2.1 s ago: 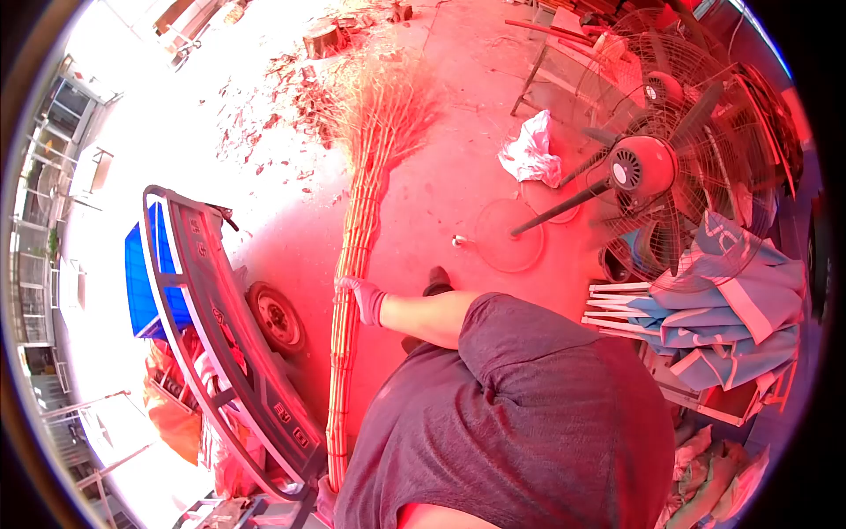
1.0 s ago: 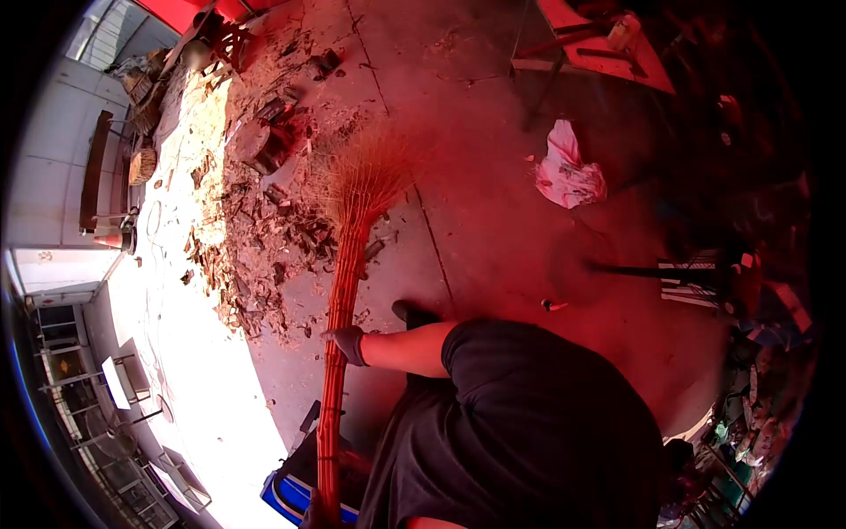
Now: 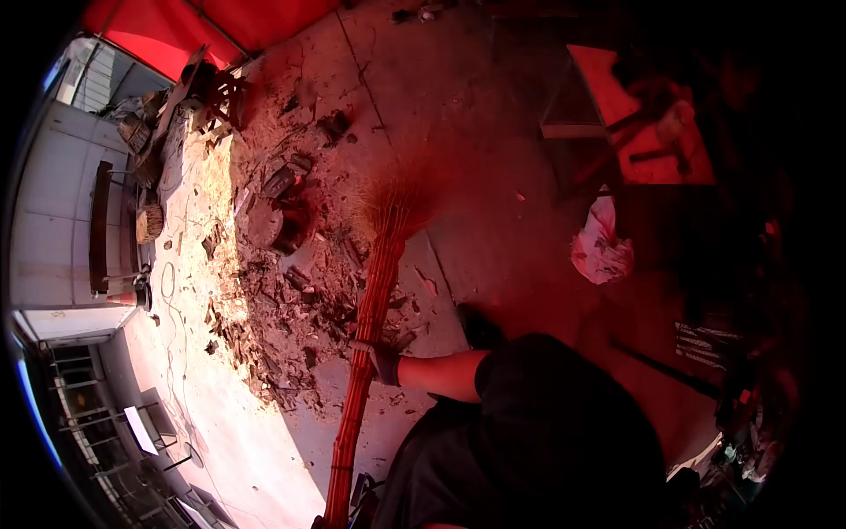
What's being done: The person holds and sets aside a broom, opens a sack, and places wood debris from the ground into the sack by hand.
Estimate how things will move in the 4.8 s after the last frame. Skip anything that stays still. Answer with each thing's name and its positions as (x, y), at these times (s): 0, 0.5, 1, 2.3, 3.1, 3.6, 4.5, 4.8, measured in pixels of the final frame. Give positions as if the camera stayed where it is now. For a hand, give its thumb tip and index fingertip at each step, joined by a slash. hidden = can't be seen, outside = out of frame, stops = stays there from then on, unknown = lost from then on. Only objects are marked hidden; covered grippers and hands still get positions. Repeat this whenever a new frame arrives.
bamboo twig broom: (374, 304) (435, 234) (349, 217) (363, 68) (320, 47) (345, 17) (318, 30) (312, 23)
left hand: (345, 527)/(331, 527) (378, 405)/(347, 380) (282, 447)/(264, 426) (284, 147)/(267, 147) (295, 62)/(284, 79) (316, 39)/(298, 44) (308, 29)/(289, 42) (292, 48)/(274, 60)
right hand: (354, 342)/(356, 344) (424, 241)/(423, 252) (322, 255)/(326, 261) (349, 90)/(352, 96) (313, 70)/(317, 78) (341, 32)/(344, 36) (314, 55)/(317, 59) (304, 36)/(305, 41)

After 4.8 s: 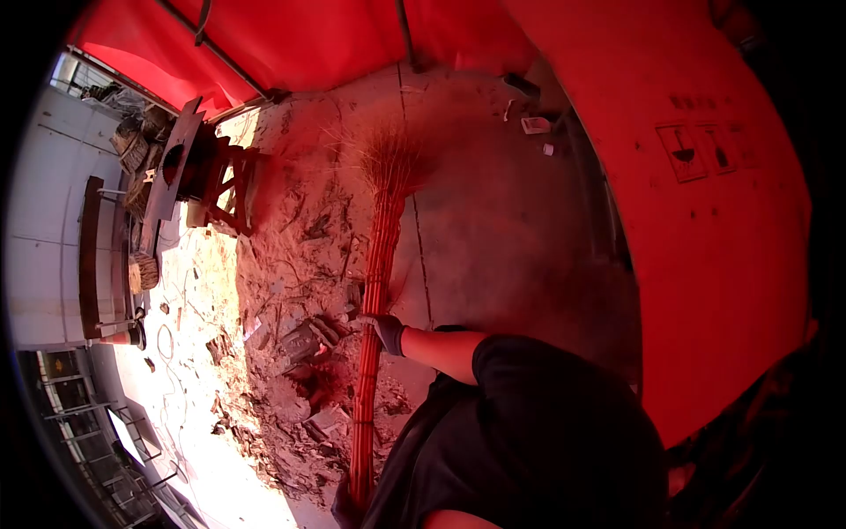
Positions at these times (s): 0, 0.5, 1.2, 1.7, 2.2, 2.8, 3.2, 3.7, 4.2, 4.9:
bamboo twig broom: (375, 288) (411, 211) (381, 200) (373, 183) (328, 299) (397, 422) (333, 438) (301, 493) outside outside
left hand: (374, 489)/(342, 476) (380, 340)/(358, 328) (367, 407)/(339, 401) (366, 284)/(354, 286) (407, 523)/(389, 514) outside outside outside outside unknown
right hand: (361, 313)/(361, 317) (413, 215)/(416, 225) (378, 225)/(380, 232) (382, 191)/(387, 197) (336, 320)/(340, 322) (423, 351)/(422, 357) (348, 396)/(353, 400) (314, 448)/(318, 449) (397, 483)/(397, 488) outside

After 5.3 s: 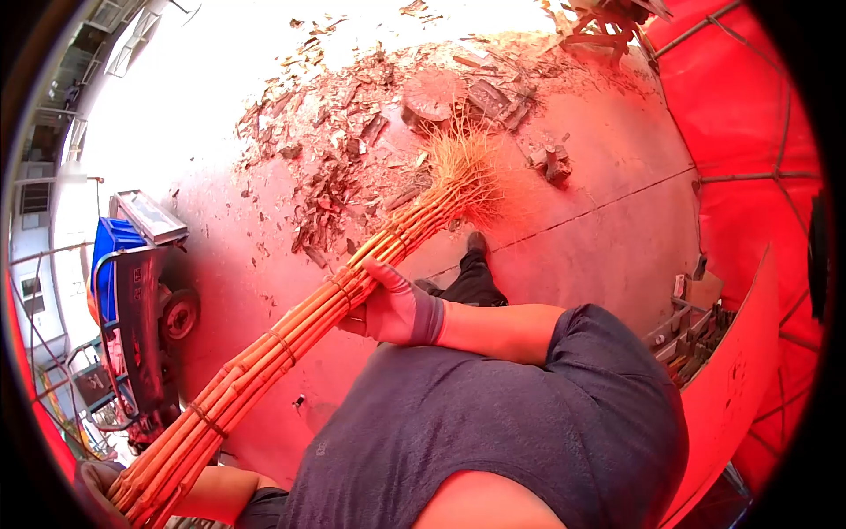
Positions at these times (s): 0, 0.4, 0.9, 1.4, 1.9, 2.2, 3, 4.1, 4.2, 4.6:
bamboo twig broom: (360, 274) (266, 383) (298, 384) (315, 385) (304, 428) (264, 463) (203, 363) (166, 401) (164, 400) (156, 332)
right hand: (368, 257)/(339, 276) (308, 368)/(272, 390) unknown

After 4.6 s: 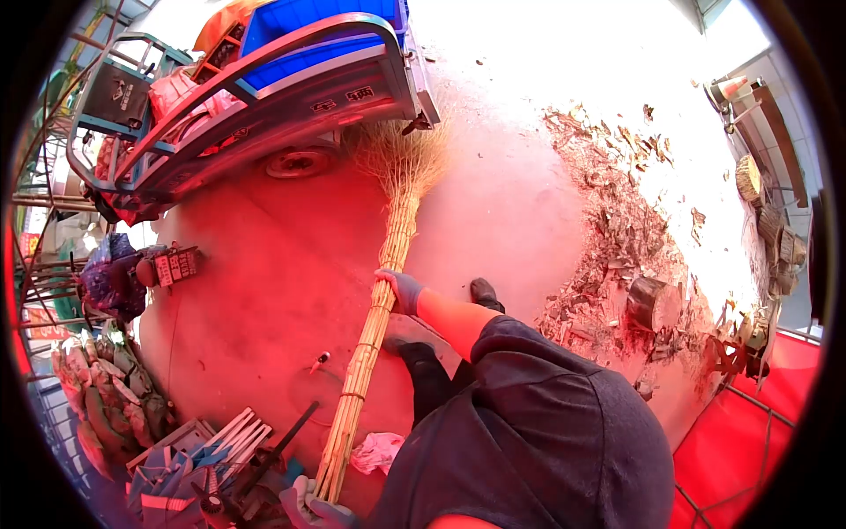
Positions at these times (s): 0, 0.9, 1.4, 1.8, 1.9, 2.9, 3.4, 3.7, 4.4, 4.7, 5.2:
bamboo twig broom: (390, 264) (484, 78) (530, 23) outside outside outside outside outside outside outside outside
left hand: (305, 501)/(296, 482) (440, 350)/(375, 321) outside unknown
right hand: (375, 271)/(374, 279) (442, 99)/(443, 105) (503, 65)/(501, 70) outside outside outside outside outside outside outside outside

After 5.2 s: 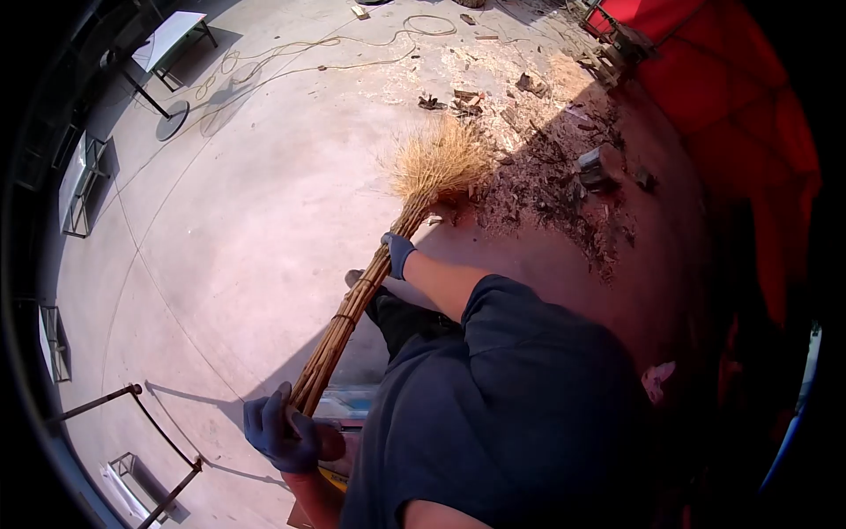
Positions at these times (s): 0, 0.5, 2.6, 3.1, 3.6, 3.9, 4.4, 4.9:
bamboo twig broom: (389, 249) (353, 318) hidden (495, 52) (370, 58) (337, 25) (397, 8) outside
left hand: (284, 418)/(276, 394) (218, 509)/(198, 479) unknown
right hand: (377, 239)/(376, 247) (306, 357)/(305, 363) unknown

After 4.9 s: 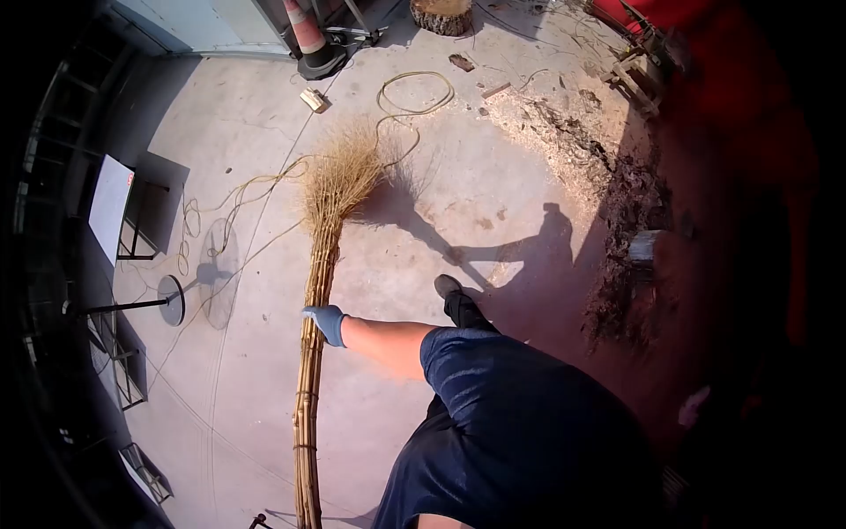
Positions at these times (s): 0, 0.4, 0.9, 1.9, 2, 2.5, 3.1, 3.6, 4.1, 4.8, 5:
bamboo twig broom: (317, 298) (430, 218) (424, 200) (435, 87) (402, 52) (368, 106) (346, 114) (347, 115) (347, 112) hidden hidden
yellow extension cord: (284, 179) (284, 179) (284, 179) (284, 179) (284, 179) (284, 179) (318, 168) (318, 168) (310, 158) (235, 143) (197, 166)
left hand: outside/(274, 522) (261, 443)/(264, 427) (199, 464)/(186, 449) (324, 82)/(317, 87) (317, 85)/(317, 89) (314, 134)/(319, 135) (315, 140)/(322, 136) (314, 145)/(322, 141) (316, 145)/(322, 143) (336, 94)/(339, 88) (341, 116)/(341, 109)
right hand: (307, 301)/(309, 305) (416, 218)/(414, 226) (407, 206)/(400, 209) (466, 99)/(472, 100) (445, 93)/(449, 94) (383, 133)/(379, 121) (409, 158)/(408, 156) (411, 160)/(407, 155) (435, 133)/(436, 132) (130, 145)/(128, 146) (125, 178)/(119, 180)

